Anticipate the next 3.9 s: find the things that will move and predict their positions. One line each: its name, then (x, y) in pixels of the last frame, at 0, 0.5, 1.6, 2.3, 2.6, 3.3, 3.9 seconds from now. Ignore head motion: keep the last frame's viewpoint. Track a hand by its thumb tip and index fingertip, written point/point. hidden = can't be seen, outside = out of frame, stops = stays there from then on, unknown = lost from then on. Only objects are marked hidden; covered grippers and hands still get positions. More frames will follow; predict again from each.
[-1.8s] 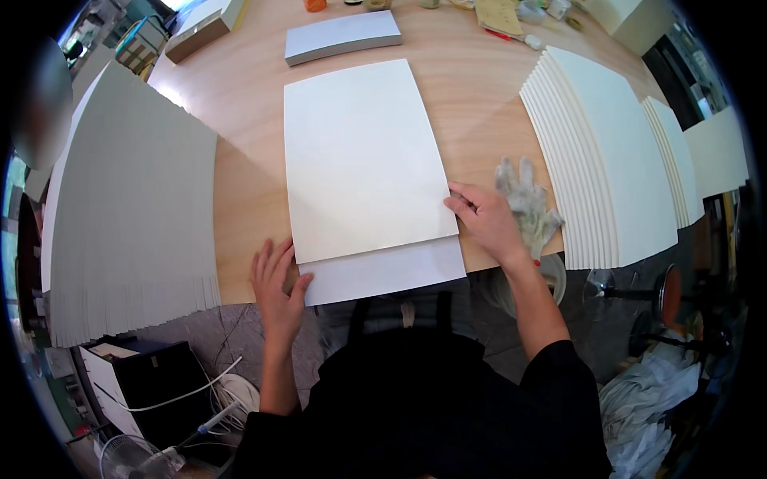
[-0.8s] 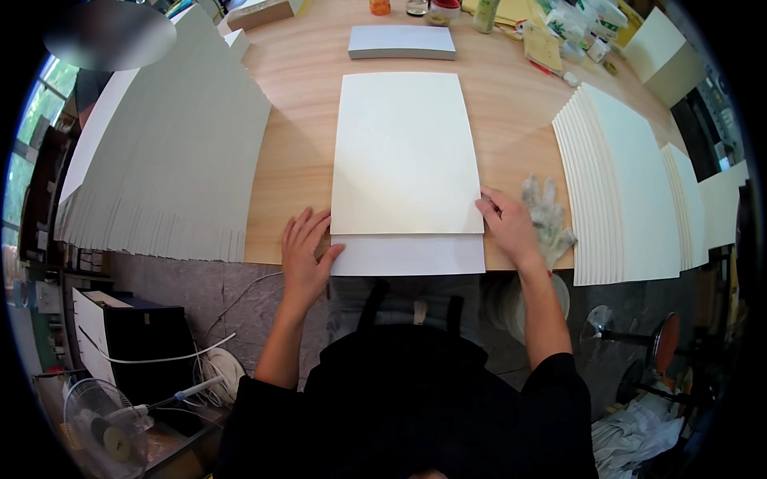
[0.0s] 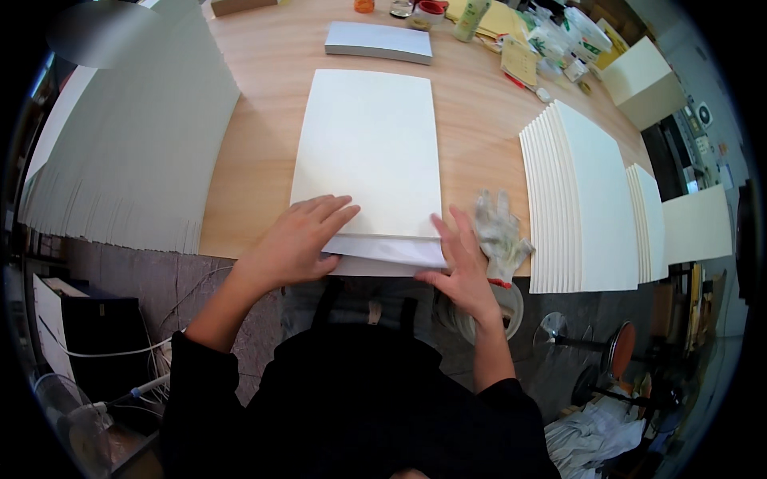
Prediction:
white work glove with red cuff: (500, 238) (500, 238) (409, 217) (342, 237) (495, 226) stops
cream sketch pad: (369, 153) (370, 141) (376, 134) (376, 141) (373, 140) (382, 110) (70, 62)
brown printed label strip with white back: (383, 251) (372, 222) (374, 228) (381, 226) (373, 216) (404, 161) (50, 146)
left hand: (341, 259)/(353, 213) (338, 216)/(319, 207) (395, 204)/(415, 214) (386, 213)/(431, 221) (356, 211)/(431, 197) (348, 124)/(351, 127) unknown
right hand: (420, 275)/(432, 225) (420, 216)/(437, 220) (399, 250)/(389, 233) (316, 253)/(318, 246) (475, 244)/(474, 241) (467, 145)/(449, 156) (131, 3)/(136, 2)

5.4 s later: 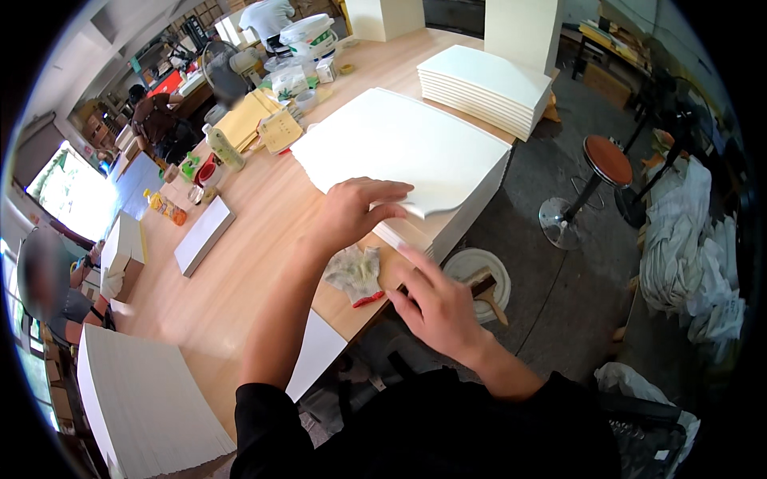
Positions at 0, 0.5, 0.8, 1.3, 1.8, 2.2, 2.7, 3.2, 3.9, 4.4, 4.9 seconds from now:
cream sketch pad: (401, 150) (377, 135) (337, 179) (251, 289) (258, 307) (263, 303) (251, 316) (251, 317) (244, 311) stops
brown printed label strip with white back: (314, 351) (314, 351) (314, 351) (314, 351) (314, 351) (314, 351) (309, 373) (307, 373) (319, 357) (299, 360) (298, 349)
left hand: (400, 214)/(406, 188) (388, 166)/(377, 160) (271, 211)/(270, 197) (213, 338)/(226, 338) (248, 358)/(254, 364) (264, 391)/(255, 382) (282, 407)/(261, 392) (279, 407)/(260, 391) (321, 396)/(289, 360) (276, 389)/(264, 375) (277, 365)/(264, 372)
right hand: (394, 294)/(399, 266) (408, 264)/(431, 219) (468, 224)/(421, 242) (315, 280)/(306, 272) (320, 297)/(318, 284) (323, 294)/(323, 288) (322, 303)/(320, 293) (321, 305)/(317, 295) (342, 310)/(340, 296) (326, 329)/(318, 319) (312, 316)/(321, 308)

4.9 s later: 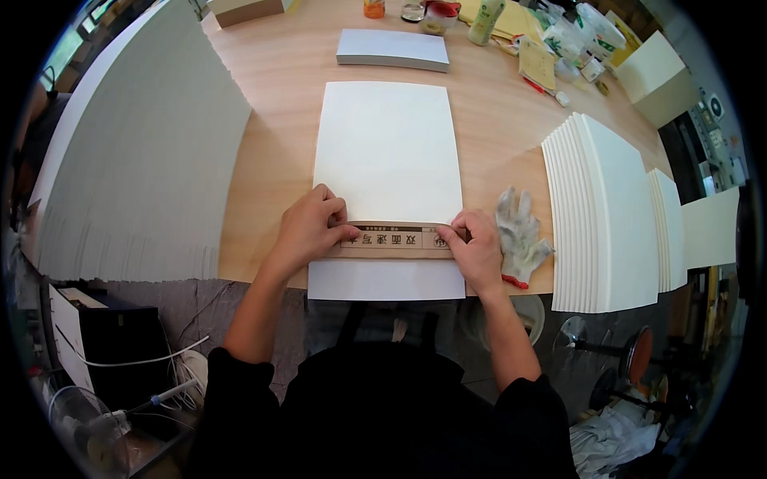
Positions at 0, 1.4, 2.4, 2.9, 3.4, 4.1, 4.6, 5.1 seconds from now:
white work glove with red cuff: (521, 238) (513, 240) (509, 252) stops
cream sketch pad: (388, 159) (388, 160) (246, 69) (99, 154) (105, 127) stops
cream sketch pad: (623, 210) (623, 210) (623, 210) (623, 210) (623, 210) (625, 233) (638, 209) (529, 190)
brown printed label strip with white back: (389, 241) (395, 241) (188, 160) (88, 219) hidden hidden hidden (67, 237)
left hand: (357, 236)/(335, 229) (377, 226)/(451, 228) (130, 158)/(131, 142) (77, 235)/(70, 212) (45, 218)/(40, 174) (586, 262)/(608, 262) (623, 225)/(629, 212) (471, 136)/(487, 99)
right hand: (442, 232)/(458, 236) (484, 266)/(483, 255) (340, 97)/(324, 83) (129, 115)/(153, 106) (359, 284)/(350, 273) (546, 304)/(567, 304) (553, 298)/(571, 303) (575, 291)/(559, 254)

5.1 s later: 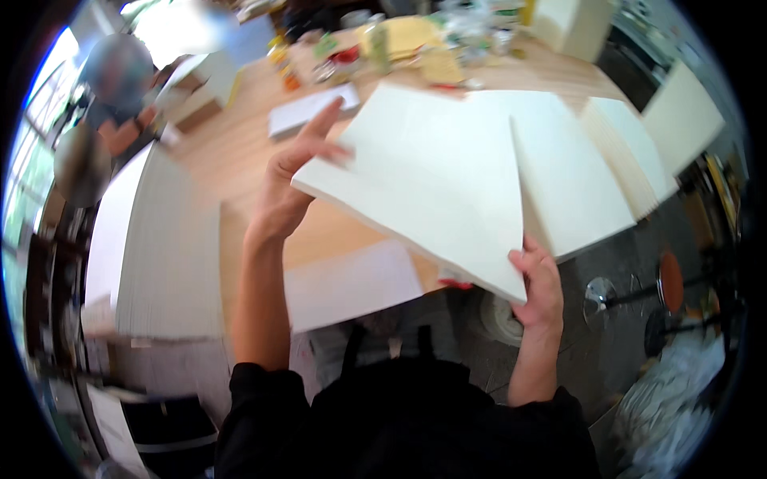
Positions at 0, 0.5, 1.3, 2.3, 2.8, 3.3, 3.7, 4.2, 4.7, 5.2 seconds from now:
white work glove with red cuff: (455, 277) (455, 277) (455, 277) (455, 277) (460, 224) (466, 229) (466, 229) (466, 229) (418, 246) (322, 283)
cream sketch pad: (431, 180) (336, 207) (327, 212) (332, 212) (321, 213) (318, 214) (317, 202) stops
brown printed label strip with white back: (351, 285) (351, 285) (361, 300) (357, 297) (371, 292) (367, 288) (352, 269) (354, 268) stops
left hand: (341, 163)/(347, 129) (289, 242)/(295, 248) (297, 311)/(287, 289) (294, 310)/(285, 288) (355, 306)/(343, 259) (349, 310)/(347, 262) (321, 280)/(310, 272) (334, 269)/(351, 243) (338, 263)/(392, 243) (338, 263)/(395, 241)
right hand: (517, 247)/(494, 221) (413, 221)/(409, 218) (413, 231)/(413, 228) (406, 235)/(408, 228) (454, 228)/(454, 217) (412, 303)/(398, 248) (393, 250)/(407, 243) (398, 241)/(406, 235) (432, 251)/(426, 241) (306, 315)/(299, 305)

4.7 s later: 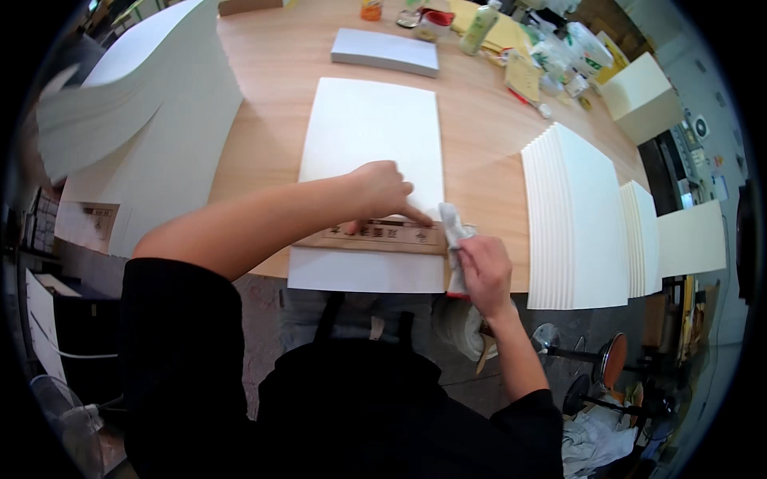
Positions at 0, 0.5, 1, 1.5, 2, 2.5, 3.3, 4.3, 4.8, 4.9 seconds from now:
white work glove with red cuff: (457, 243) (336, 239) (500, 240) stops
cream sketch pad: (374, 156) (375, 154) (382, 157) (404, 131) (121, 115) (121, 141) (122, 122) stops
cream sketch pad: (597, 210) (597, 210) (597, 210) (597, 210) (597, 210) (597, 210) (597, 210) (605, 199) (543, 182) (508, 154)
brown printed label strip with white back: (374, 235) (380, 234) (387, 235) (402, 161) (85, 215) (91, 213) hidden (79, 220) stops
left hand: (356, 222)/(421, 225) (357, 222)/(426, 224) (348, 240)/(374, 215) (362, 125)/(362, 124) (78, 217)/(67, 196) (88, 219)/(76, 197) (556, 256)/(582, 253) (597, 240)/(597, 224) (507, 139)/(524, 112) (442, 103)/(455, 89)
right hand: (464, 252)/(464, 241) (301, 267)/(296, 253) (486, 249)/(487, 240) (455, 169)/(433, 175) (191, 75)/(191, 77) (170, 108)/(188, 108) (488, 302)/(488, 295) (541, 300)/(581, 291) (558, 281)/(553, 257) (538, 257)/(536, 227)

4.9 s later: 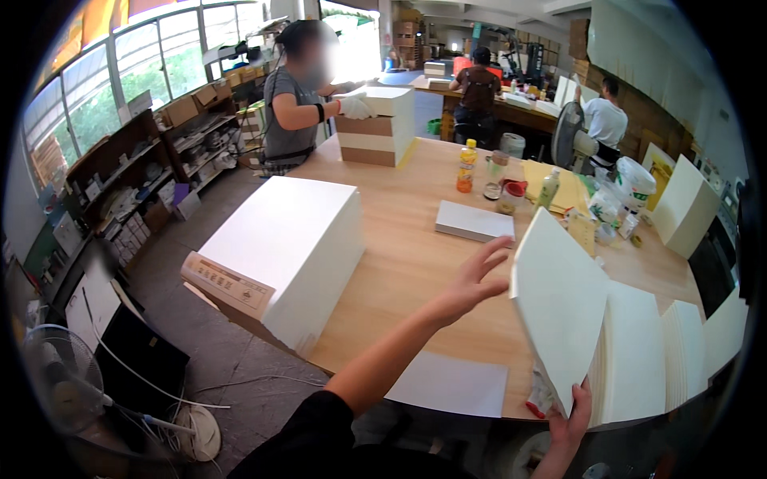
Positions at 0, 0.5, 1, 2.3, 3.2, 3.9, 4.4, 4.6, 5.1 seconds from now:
white work glove with red cuff: (539, 390) (539, 390) (539, 390) (539, 390) (539, 390) (539, 390) (543, 386) (542, 382) (498, 375)
cream sketch pad: (560, 305) (475, 314) (465, 314) (457, 323) (463, 318) (465, 310) (466, 303) (466, 305) (458, 313)
brown printed label strip with white back: (449, 383) (449, 383) (449, 383) (440, 398) (457, 396) (458, 369) (467, 367) (464, 370) (444, 374)
left hand: (507, 277)/(517, 265) (420, 313)/(426, 321) (410, 328)/(405, 335) (375, 381)/(383, 354) (429, 404)/(452, 364) (435, 363)/(422, 354) (468, 362)/(488, 360) (471, 363)/(486, 365) (441, 363)/(473, 364)
right hand: (577, 384)/(578, 361) (525, 359)/(516, 345) (517, 356)/(514, 349) (502, 367)/(505, 362) (518, 397)/(532, 377) (497, 367)/(508, 369) (542, 360)/(544, 355) (543, 373)/(544, 370) (487, 397)/(485, 388)

